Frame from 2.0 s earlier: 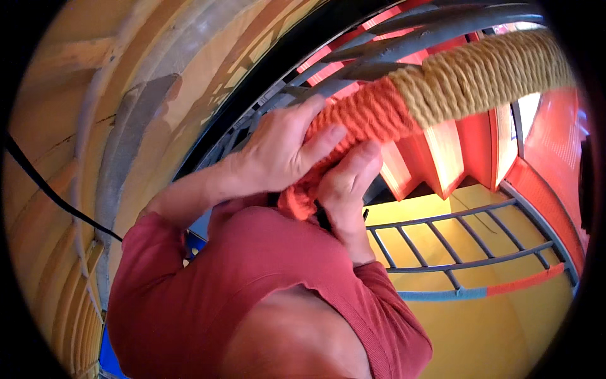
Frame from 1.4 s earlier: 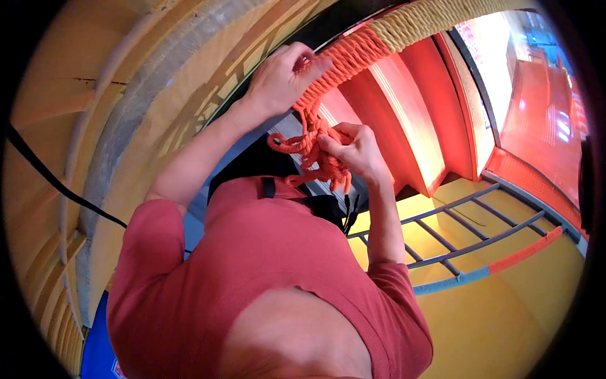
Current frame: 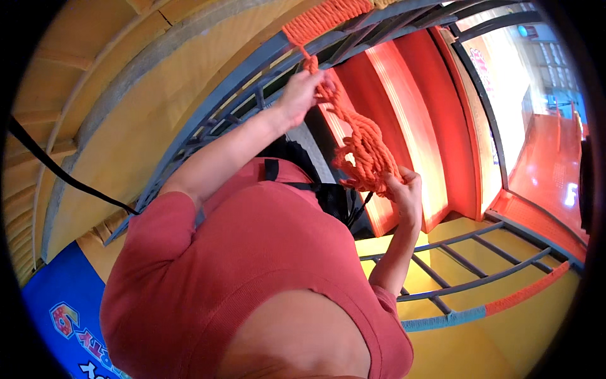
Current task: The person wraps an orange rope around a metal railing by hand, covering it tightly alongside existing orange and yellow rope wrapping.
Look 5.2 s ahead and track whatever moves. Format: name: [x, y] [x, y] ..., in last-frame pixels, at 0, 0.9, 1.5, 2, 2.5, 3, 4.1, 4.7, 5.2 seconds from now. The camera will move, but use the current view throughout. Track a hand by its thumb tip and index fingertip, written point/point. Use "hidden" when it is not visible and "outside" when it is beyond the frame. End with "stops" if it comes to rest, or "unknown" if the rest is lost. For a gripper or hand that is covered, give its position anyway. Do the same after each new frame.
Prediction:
orange rope bundle: [365, 152] [274, 108] [302, 115] [340, 124] [245, 54] [223, 47] [276, 26] [294, 48] [329, 117]
left hand: [322, 70]/[332, 77] [286, 141]/[299, 117] [302, 143]/[320, 118] [333, 146]/[343, 109] [241, 40]/[250, 19] [209, 26]/[223, 17] [273, 8]/[272, 7] [293, 59]/[302, 55] [303, 52]/[288, 39]
right hand: [386, 173]/[383, 175] [317, 43]/[307, 9] [303, 82]/[294, 69] [296, 75]/[305, 77] [292, 54]/[290, 44] [284, 49]/[297, 50] [282, 60]/[297, 50] [286, 69]/[292, 43] [305, 90]/[313, 99]

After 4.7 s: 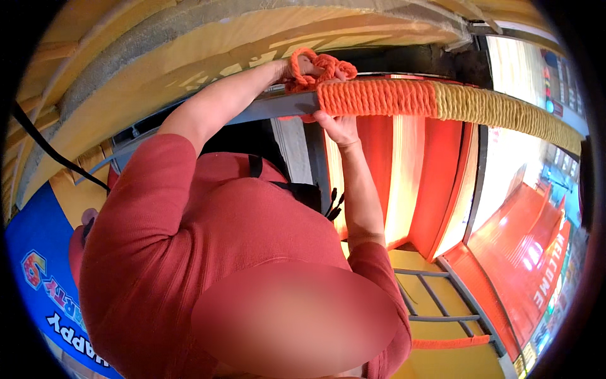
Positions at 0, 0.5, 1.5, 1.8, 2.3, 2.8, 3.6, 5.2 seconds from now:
orange rope bundle: [322, 68] [331, 177] [290, 200] [257, 183] [276, 117] [218, 71] [301, 52] [332, 173]
left hand: [316, 83]/[327, 76] [333, 108]/[322, 81] [357, 116]/[347, 78] [299, 140]/[320, 125] [301, 91]/[320, 79] [238, 35]/[259, 26] [318, 31]/[331, 36] [340, 87]/[336, 63]
right hand: [307, 115]/[323, 80] [318, 140]/[323, 149] [330, 150]/[317, 157] [321, 137]/[304, 134] [405, 80]/[323, 60] [372, 83]/[359, 91] [317, 74]/[317, 60] [408, 165]/[386, 160]

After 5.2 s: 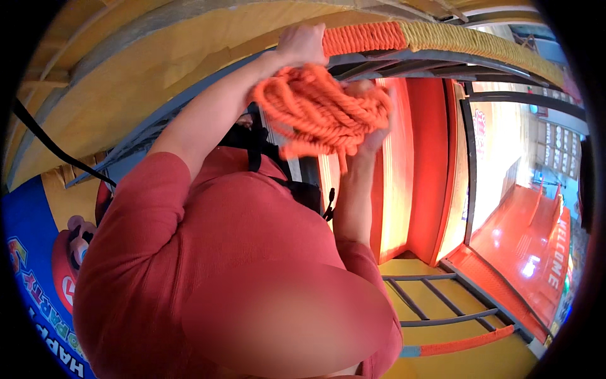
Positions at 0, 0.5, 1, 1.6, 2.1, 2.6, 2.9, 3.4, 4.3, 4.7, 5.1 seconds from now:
orange rope bundle: [320, 109] [292, 148] [248, 92] [279, 40] [313, 43] [302, 40] [320, 116] [291, 116] [259, 142] [265, 142] [259, 61]
left hand: [324, 55]/[319, 36] [319, 62]/[317, 44] [300, 74]/[301, 54] [294, 60]/[296, 38] [303, 26]/[309, 11] [302, 45]/[305, 51] [311, 39]/[295, 72] [318, 72]/[315, 38] [311, 63]/[317, 53] [316, 58]/[325, 30] [260, 38]/[265, 25]
right hand: [391, 95]/[368, 86] [319, 102]/[308, 123] [239, 48]/[256, 70] outside [332, 8]/[336, 11] [310, 75]/[334, 50] [317, 123]/[320, 113] [302, 115]/[314, 124] [294, 136]/[309, 151] [293, 128]/[303, 144] outside/[296, 9]

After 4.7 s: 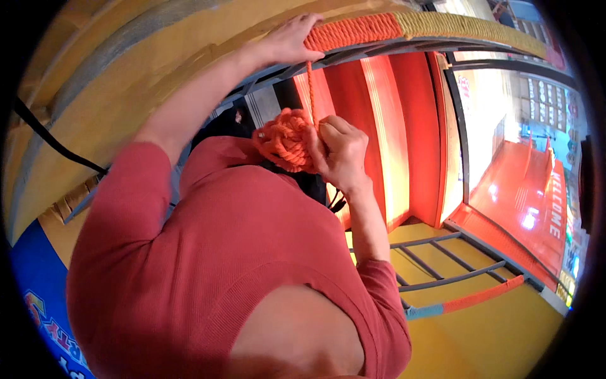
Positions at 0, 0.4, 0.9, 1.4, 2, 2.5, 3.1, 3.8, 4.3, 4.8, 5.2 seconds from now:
orange rope bundle: [287, 141] [266, 61] [299, 11] [308, 28] [311, 102] [309, 117] [310, 178] [279, 4] [320, 31] [299, 84] [281, 96]
left hand: [317, 51]/[324, 23] [263, 37]/[265, 23] [312, 59]/[310, 17] [309, 62]/[308, 28] [306, 71]/[313, 48] [309, 72]/[306, 42] [305, 62]/[303, 48] [291, 52]/[281, 26] [316, 59]/[302, 5] [303, 70]/[313, 51] [303, 68]/[310, 50]
right hand: [313, 125]/[323, 139] outside/[298, 6] outside/[306, 1] [316, 21]/[328, 30] [317, 62]/[312, 60] [303, 94]/[307, 99] [299, 174]/[321, 161] outside [307, 14]/[311, 22] [341, 81]/[348, 69] [292, 82]/[287, 86]

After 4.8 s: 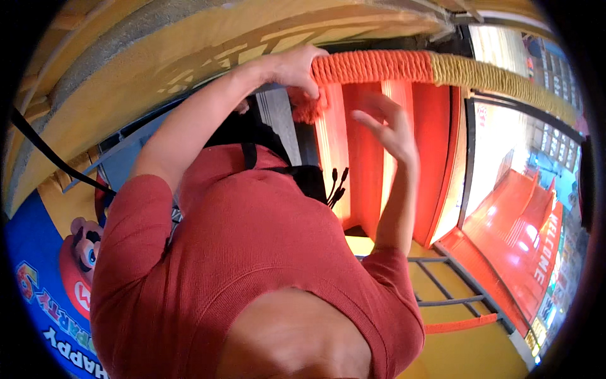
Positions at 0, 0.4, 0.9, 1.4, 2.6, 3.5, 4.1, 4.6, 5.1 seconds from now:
orange rope bundle: [309, 106] [288, 112] [293, 135] [288, 150] [286, 195] [300, 13] [307, 47] [305, 103] [330, 139]
left hand: [314, 93]/[330, 70] [315, 91]/[326, 69] [321, 85]/[307, 61] [319, 92]/[321, 79] [296, 143]/[306, 134] [293, 34]/[299, 24] [304, 47]/[305, 49] [301, 58]/[299, 64] [294, 36]/[297, 44]
right hand: [354, 113]/[365, 97] [302, 99]/[296, 101] [292, 101]/[290, 113] [328, 104]/[316, 123] [314, 180]/[293, 189] outside [349, 126]/[341, 108] [313, 103]/[316, 81] [341, 139]/[342, 123]

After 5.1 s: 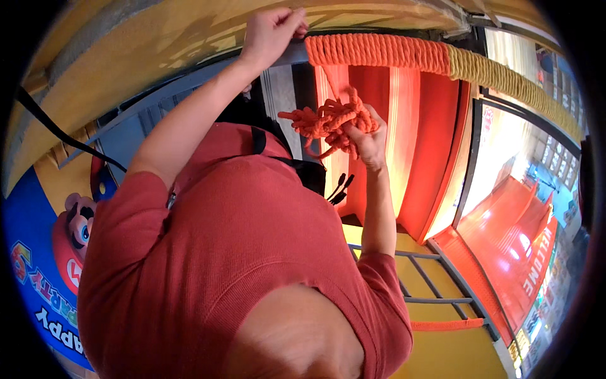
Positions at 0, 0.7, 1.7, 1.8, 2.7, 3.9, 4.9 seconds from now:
orange rope bundle: [333, 123] [324, 163] [234, 59] [254, 33] [337, 30] [350, 157] [296, 120]
left hand: [305, 13]/[307, 22] [338, 65]/[323, 32] [270, 59]/[275, 40] [266, 68]/[267, 50] [317, 73]/[332, 47] [318, 65]/[328, 37] [324, 73]/[323, 41]
right hand: [346, 124]/[347, 108] [373, 152]/[347, 128] [217, 1]/[232, 4] outside [350, 11]/[358, 15] [353, 151]/[358, 141] [318, 89]/[302, 96]

